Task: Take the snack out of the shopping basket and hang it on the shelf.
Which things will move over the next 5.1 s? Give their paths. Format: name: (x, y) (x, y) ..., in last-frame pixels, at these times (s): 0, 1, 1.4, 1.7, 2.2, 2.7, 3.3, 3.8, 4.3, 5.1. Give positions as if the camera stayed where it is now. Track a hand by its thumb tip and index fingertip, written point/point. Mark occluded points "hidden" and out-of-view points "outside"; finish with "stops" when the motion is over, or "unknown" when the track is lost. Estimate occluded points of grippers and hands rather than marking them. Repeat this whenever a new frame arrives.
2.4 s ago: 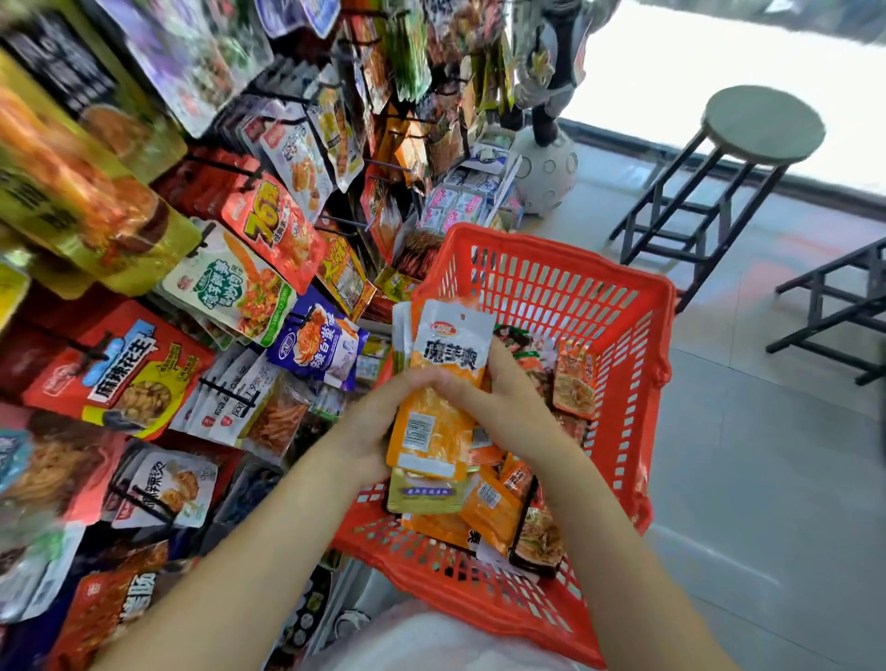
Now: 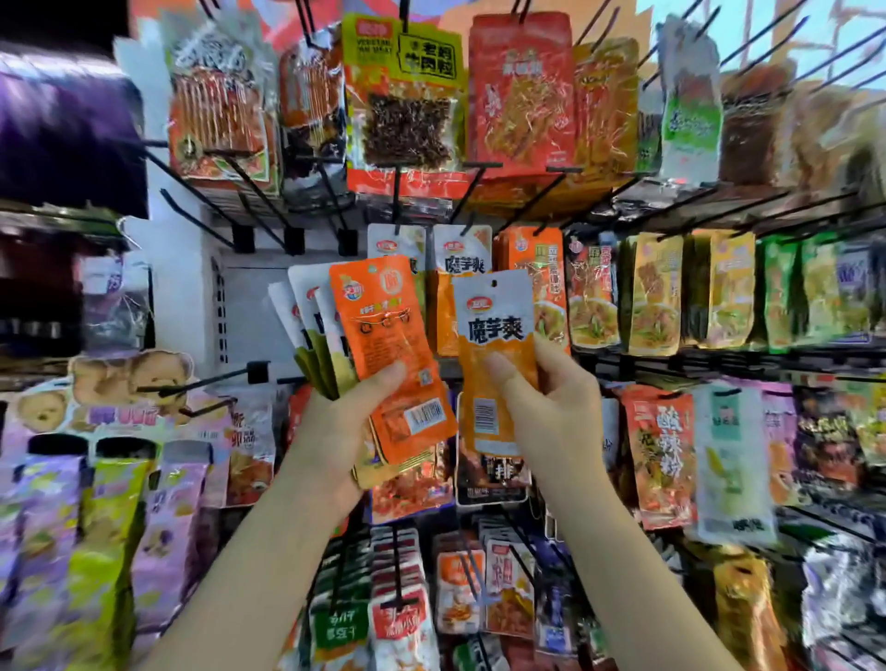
orange and white konjac snack packet: (496, 360) (491, 289) (475, 292) (453, 298) stops
red-orange snack packet: (392, 357) (391, 295) (389, 304) (418, 314) (454, 293) (532, 313) (546, 288) (540, 296) (541, 285) (541, 285)
yellow-green konjac snack packet: hidden hidden hidden hidden (424, 297) (482, 303) (493, 293) (477, 293) (486, 290) (395, 280)
yellow-green konjac snack packet: hidden hidden hidden hidden hidden hidden hidden (423, 271) (342, 303) (329, 301)
left hand: (409, 366)/(415, 342) (400, 298)/(407, 283) (406, 311)/(404, 294) (418, 327)/(425, 299) (442, 284)/(443, 268) (502, 292)/(501, 276) (509, 283)/(524, 283) (491, 285)/(490, 272) (353, 277)/(382, 297) (326, 287)/(341, 279)
right hand: (486, 352)/(486, 363) (483, 236)/(487, 205) (467, 245)/(471, 228) (415, 283)/(422, 288) (469, 262)/(448, 236) (540, 260)/(541, 238) (549, 233)/(550, 208) (548, 238)/(540, 253) (489, 262)/(510, 221) (408, 235)/(408, 238)

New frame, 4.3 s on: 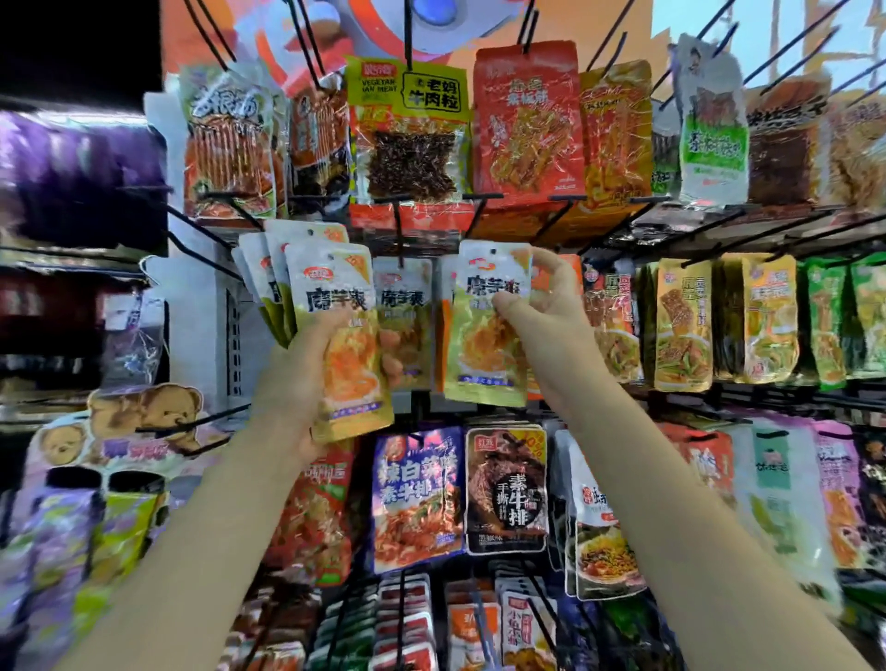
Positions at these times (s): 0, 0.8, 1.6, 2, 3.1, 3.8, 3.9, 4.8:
yellow-green konjac snack packet: (490, 324) (396, 314) hidden hidden hidden hidden hidden hidden
yellow-green konjac snack packet: (341, 339) (327, 338) (409, 309) (405, 307) (362, 311) hidden hidden hidden
yellow-green konjac snack packet: hidden (254, 309) (304, 336) (313, 340) (398, 318) (390, 318) stops
yellow-green konjac snack packet: hidden hidden (259, 296) (263, 300) (299, 320) (320, 325) (334, 322) (407, 311)
yellow-green konjac snack packet: hidden hidden (230, 297) (230, 299) (237, 302) (251, 309) (263, 304) (294, 331)
yellow-green konjac snack packet: hidden hidden (205, 292) (205, 296) (210, 296) (203, 307) (219, 303) (231, 312)
left hand: (349, 313)/(381, 333) (318, 326)/(338, 315) (311, 318)/(337, 316) (322, 323)/(339, 322) (303, 321)/(332, 326) (327, 336)/(334, 332) (343, 335)/(348, 322) (305, 325)/(326, 323)
right hand: (492, 295)/(513, 251) (408, 269)/(409, 271) (396, 265)/(404, 238) (386, 258)/(398, 230) (405, 272)/(417, 232) (423, 249)/(417, 265) (398, 252)/(399, 279) (392, 264)/(407, 237)

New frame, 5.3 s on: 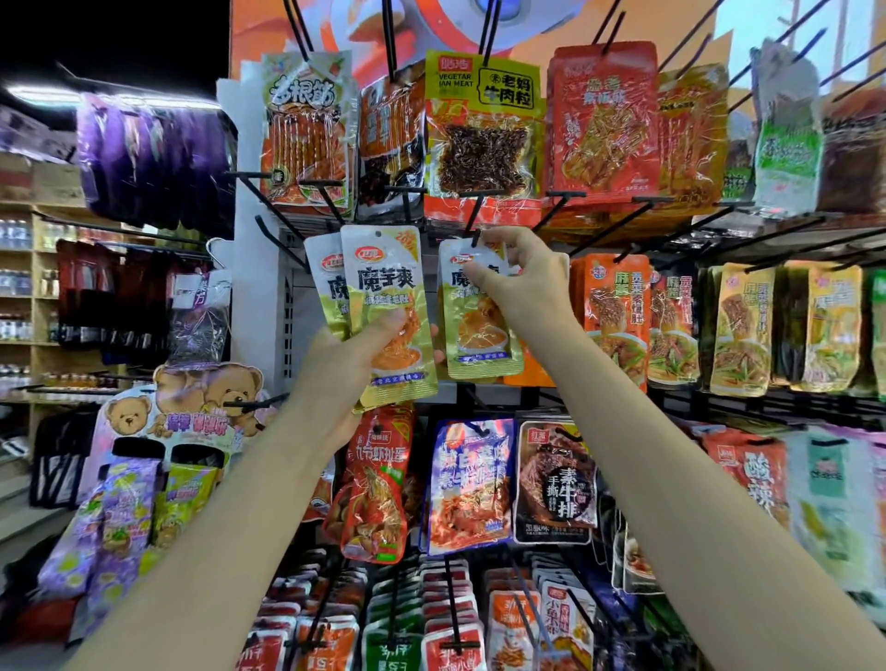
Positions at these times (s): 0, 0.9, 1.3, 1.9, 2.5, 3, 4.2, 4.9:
yellow-green konjac snack packet: (479, 307) (439, 311) hidden hidden hidden hidden hidden hidden
yellow-green konjac snack packet: (390, 314) (479, 306) (476, 296) (490, 305) (505, 330) hidden hidden hidden
yellow-green konjac snack packet: (331, 297) (362, 317) (368, 317) (374, 319) (461, 306) (471, 303) stops
left hand: (417, 307)/(408, 309) (405, 308)/(405, 320) (411, 307)/(411, 320) (413, 309)/(417, 324) (472, 309)/(468, 302) (462, 296)/(460, 304) stops
right hand: (469, 255)/(483, 230) (465, 256)/(482, 234) (461, 247)/(478, 220) (471, 251)/(478, 228) (468, 232)/(467, 257) (468, 231)/(466, 246) (468, 216)/(480, 255) (477, 224)/(477, 257)

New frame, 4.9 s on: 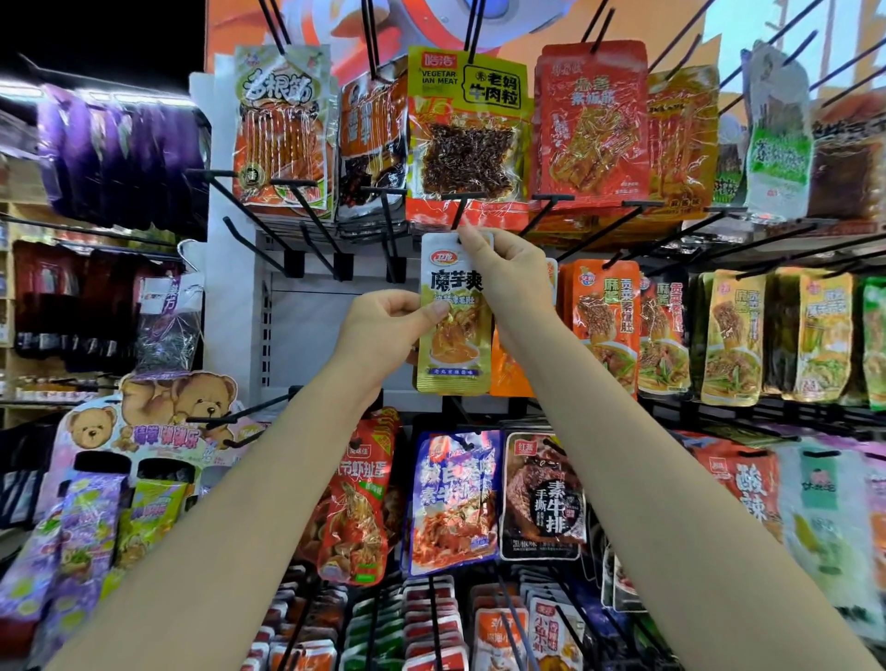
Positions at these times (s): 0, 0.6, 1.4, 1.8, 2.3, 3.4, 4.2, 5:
left hand: (444, 304)/(441, 316) (424, 307)/(423, 330) outside outside outside outside unknown
right hand: (461, 227)/(462, 261) (457, 295)/(466, 253) outside outside outside outside outside outside

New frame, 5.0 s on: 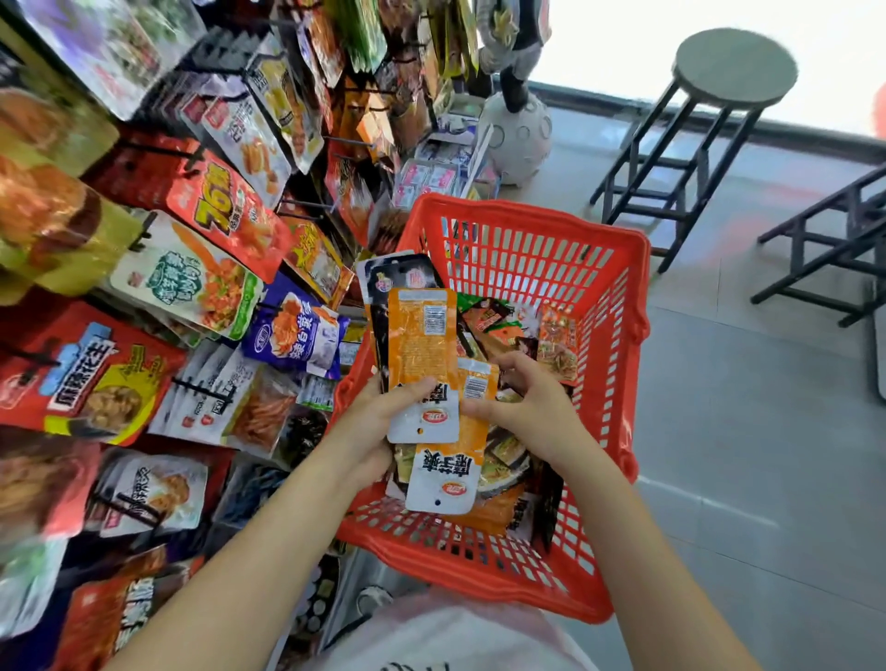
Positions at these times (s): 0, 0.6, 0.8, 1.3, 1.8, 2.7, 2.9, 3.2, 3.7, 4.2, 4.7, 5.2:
orange and white konjac snack packet: (454, 440) (512, 432) (514, 426) (483, 427) (481, 410) (492, 374) (437, 323) outside hidden hidden hidden hidden
orange and white konjac snack packet: (422, 365) (448, 387) (455, 397) (444, 409) (457, 406) (469, 374) (406, 326) hidden hidden hidden hidden hidden
black snack packet: (395, 311) (425, 309) (432, 320) (449, 318) (448, 345) (441, 352) (377, 295) hidden hidden hidden hidden hidden
bunch of black snack packets: (485, 463) (429, 439) (425, 424) (414, 404) (419, 396) (459, 416) (356, 280) outside hidden hidden hidden hidden
left hand: (440, 385)/(426, 365) (438, 376)/(456, 376) (452, 375)/(444, 373) (439, 346)/(427, 351) (429, 336)/(409, 339) (418, 304)/(421, 323) (407, 259)/(443, 273) outside unknown
right hand: (462, 394)/(482, 360) (477, 387)/(483, 365) (485, 373)/(495, 367) (460, 365)/(471, 360) (466, 355)/(467, 351) (479, 313)/(469, 308) (408, 233)/(400, 224) unknown

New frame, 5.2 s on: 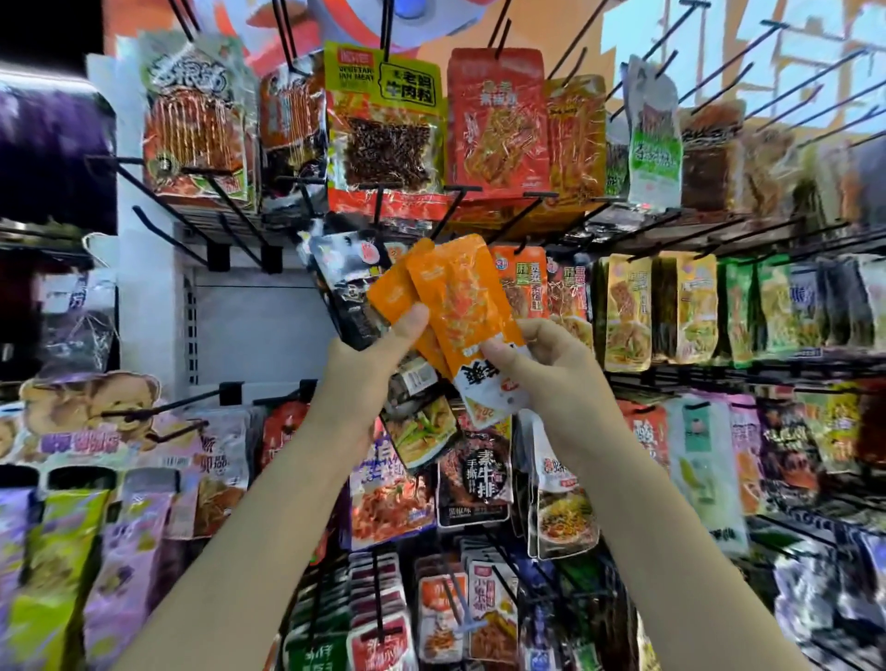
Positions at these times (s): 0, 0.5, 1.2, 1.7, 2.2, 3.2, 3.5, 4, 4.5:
orange and white konjac snack packet: (471, 327) (456, 380) (456, 318) (468, 309) (466, 301) (426, 314) (426, 314) hidden hidden
orange and white konjac snack packet: (408, 307) (406, 351) (376, 329) (385, 331) (381, 332) (464, 298) (466, 298) (447, 309) (451, 298)
black snack packet: (371, 315) (369, 294) (313, 282) (318, 273) (315, 280) (365, 302) (372, 298) (378, 302) (509, 316)
bunch of black snack packets: (401, 394) (377, 416) (337, 346) (331, 348) (327, 349) (356, 373) (336, 356) (335, 347) (390, 313)
left hand: (433, 294)/(410, 308) (422, 349)/(423, 329) (385, 312)/(377, 297) (386, 310)/(378, 296) (384, 309)/(376, 300) (379, 323)/(388, 315) (386, 321)/(376, 307) (391, 318)/(380, 301) (417, 303)/(426, 302)
right hand: (483, 342)/(498, 345) (462, 309)/(489, 257) (456, 294)/(463, 261) (451, 252)/(463, 235) (452, 244)/(456, 227) (455, 258)/(457, 227) (455, 257)/(459, 221) (465, 256)/(462, 256) (495, 281)/(521, 301)

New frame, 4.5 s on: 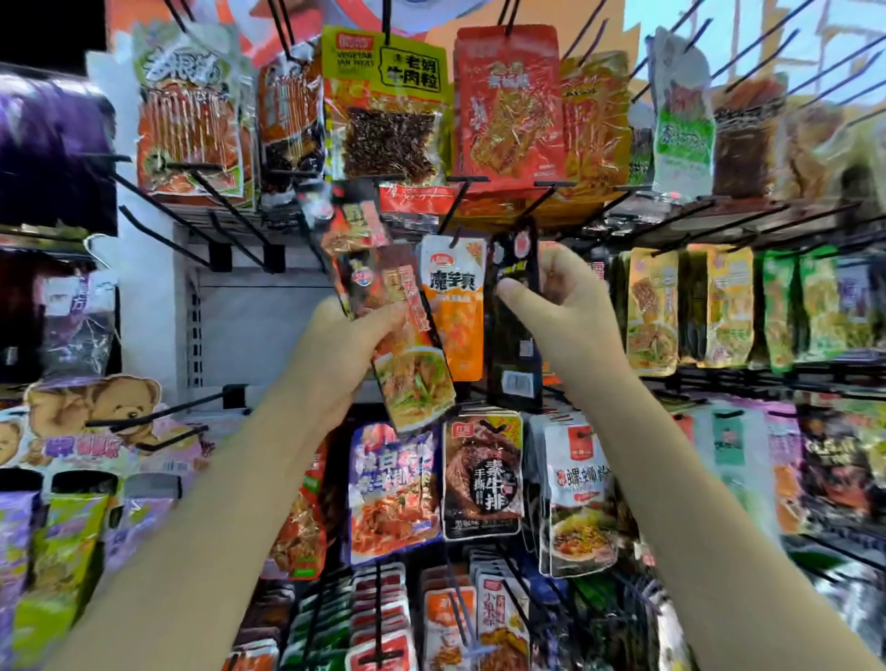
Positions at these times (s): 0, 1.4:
black snack packet: (515, 318) (610, 289)
bunch of black snack packets: (385, 315) (525, 280)
left hand: (414, 304)/(424, 304) (569, 287)/(548, 292)
right hand: (498, 280)/(528, 302) (615, 231)/(618, 233)

